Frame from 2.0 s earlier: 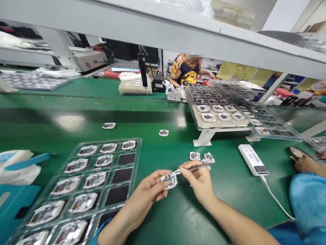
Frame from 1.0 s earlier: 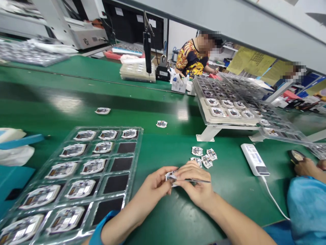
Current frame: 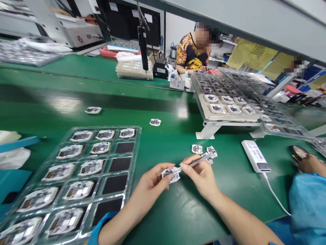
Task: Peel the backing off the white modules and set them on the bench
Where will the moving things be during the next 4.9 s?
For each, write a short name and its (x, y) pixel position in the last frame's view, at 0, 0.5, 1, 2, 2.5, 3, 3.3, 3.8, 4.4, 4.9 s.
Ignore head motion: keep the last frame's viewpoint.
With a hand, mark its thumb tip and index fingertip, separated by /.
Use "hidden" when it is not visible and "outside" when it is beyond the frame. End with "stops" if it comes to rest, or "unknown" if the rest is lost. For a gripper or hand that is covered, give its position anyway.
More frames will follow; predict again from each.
left hand: (176, 174)/(176, 168) (175, 175)/(176, 169) (174, 172)/(176, 169) (174, 171)/(175, 167) (173, 167)/(175, 168) (172, 169)/(176, 171) (174, 172)/(178, 170) (175, 177)/(179, 170) (177, 180)/(180, 172) (174, 171)/(176, 170)

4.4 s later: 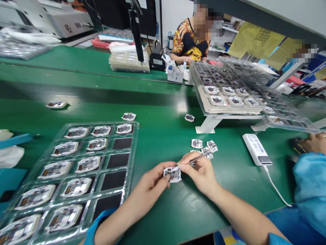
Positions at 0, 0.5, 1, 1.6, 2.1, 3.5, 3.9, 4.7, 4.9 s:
white module: (172, 174) (171, 172) (174, 172) (172, 174) (168, 177) (170, 177) (171, 176) (145, 144) (124, 110)
metal tweezers: (193, 161) (194, 161) (199, 166) (194, 159) (197, 180) (192, 166) (193, 165) (199, 171) (197, 176)
left hand: (176, 176)/(179, 168) (172, 167)/(175, 165) (173, 167)/(176, 166) (172, 164)/(174, 169) (172, 165)/(172, 171) (174, 167)/(173, 174) (174, 169)/(174, 171) (158, 145)/(156, 139) (138, 114)/(135, 110)
right hand: (179, 165)/(183, 165) (181, 164)/(184, 163) (183, 164)/(183, 166) (180, 163)/(183, 162) (178, 180)/(176, 183) (177, 171)/(179, 172) (178, 168)/(180, 169) (186, 170)/(185, 172) (183, 175)/(182, 178)

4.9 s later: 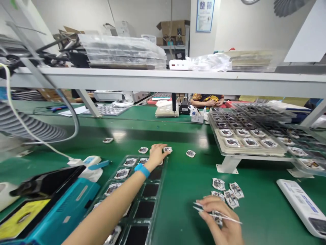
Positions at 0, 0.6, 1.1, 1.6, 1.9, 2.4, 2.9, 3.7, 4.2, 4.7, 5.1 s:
white module: (143, 150) (151, 148) (191, 213) (193, 218) (193, 215) (193, 214) (193, 210) stops
metal tweezers: (217, 214) (218, 211) (215, 199) (211, 202) (214, 202) (210, 209) (213, 197) (215, 194) (214, 194) (215, 200) (215, 198)
left hand: (170, 150)/(168, 146) (158, 151)/(155, 145) (201, 226)/(199, 206) (201, 228)/(200, 212) (201, 225)/(199, 209) (202, 219)/(200, 206) (193, 200)/(196, 201) (199, 207)/(197, 202) (199, 207)/(197, 202) (198, 201)/(196, 201) (193, 197)/(196, 200)
right hand: (204, 211)/(203, 212) (205, 209)/(206, 210) (204, 201)/(207, 199) (198, 206)/(200, 206) (201, 205)/(202, 203) (195, 209)/(197, 211) (201, 199)/(204, 199) (202, 195)/(206, 196) (202, 195)/(206, 197) (200, 200)/(203, 201) (201, 200)/(203, 198)

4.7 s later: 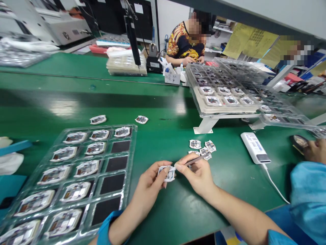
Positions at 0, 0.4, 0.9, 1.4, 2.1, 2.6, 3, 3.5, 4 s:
metal tweezers: (192, 162) (191, 160) (191, 158) (191, 159) (189, 161) (193, 163) (193, 158) (191, 162) (195, 178)
left hand: (173, 166)/(172, 166) (167, 164)/(172, 165) (169, 169)/(172, 167) (172, 172)/(175, 166) (171, 174)/(175, 166) (169, 168)/(173, 164) (168, 166)/(172, 166) (168, 167)/(173, 171) (170, 168)/(171, 173)
right hand: (176, 166)/(179, 165) (177, 165)/(179, 163) (177, 163)/(179, 162) (177, 163)/(180, 162) (177, 166)/(180, 166) (178, 165)/(180, 164) (182, 160)/(185, 159) (177, 166)/(179, 166) (176, 178)/(175, 182)

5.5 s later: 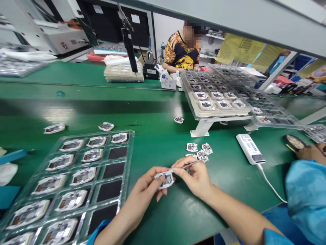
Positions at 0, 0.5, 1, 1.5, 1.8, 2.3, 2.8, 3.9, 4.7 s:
white module: (165, 180) (166, 180) (164, 180) (161, 179) (164, 179) (154, 191) (118, 120) (99, 121) (99, 121)
white module: (106, 127) (106, 127) (106, 127) (106, 127) (106, 127) (106, 127) (106, 127) (166, 178) (155, 177)
metal tweezers: (186, 166) (187, 168) (189, 169) (187, 162) (189, 167) (192, 171) (189, 177) (196, 158) (187, 160)
left hand: (168, 173)/(171, 173) (169, 173)/(170, 173) (168, 173)/(170, 173) (166, 171)/(168, 170) (172, 184)/(167, 169) (172, 187)/(169, 176) (121, 118)/(117, 113) (174, 181)/(171, 163) (167, 172)/(169, 168)
right hand: (174, 170)/(176, 171) (173, 173)/(175, 174) (173, 174)/(174, 177) (179, 165)/(182, 163) (175, 172)/(177, 170) (176, 173)/(176, 173) (176, 177)/(175, 181) (185, 159)/(187, 158) (175, 163)/(178, 164)

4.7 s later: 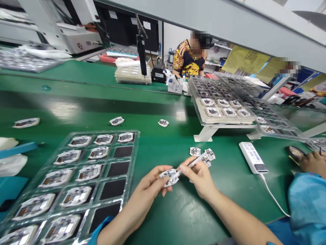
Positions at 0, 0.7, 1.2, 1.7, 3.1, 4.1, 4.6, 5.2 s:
left hand: (172, 175)/(173, 171) (176, 178)/(174, 172) (176, 179)/(175, 173) (175, 178)/(175, 173) (171, 172)/(173, 172) (172, 177)/(175, 174) (175, 180)/(177, 173) (173, 182)/(176, 173)
right hand: (181, 166)/(183, 167) (181, 166)/(183, 167) (181, 165)/(184, 166) (181, 167)/(184, 167) (177, 173)/(179, 172) (178, 170)/(180, 170) (179, 169)/(181, 169) (180, 168)/(182, 169)

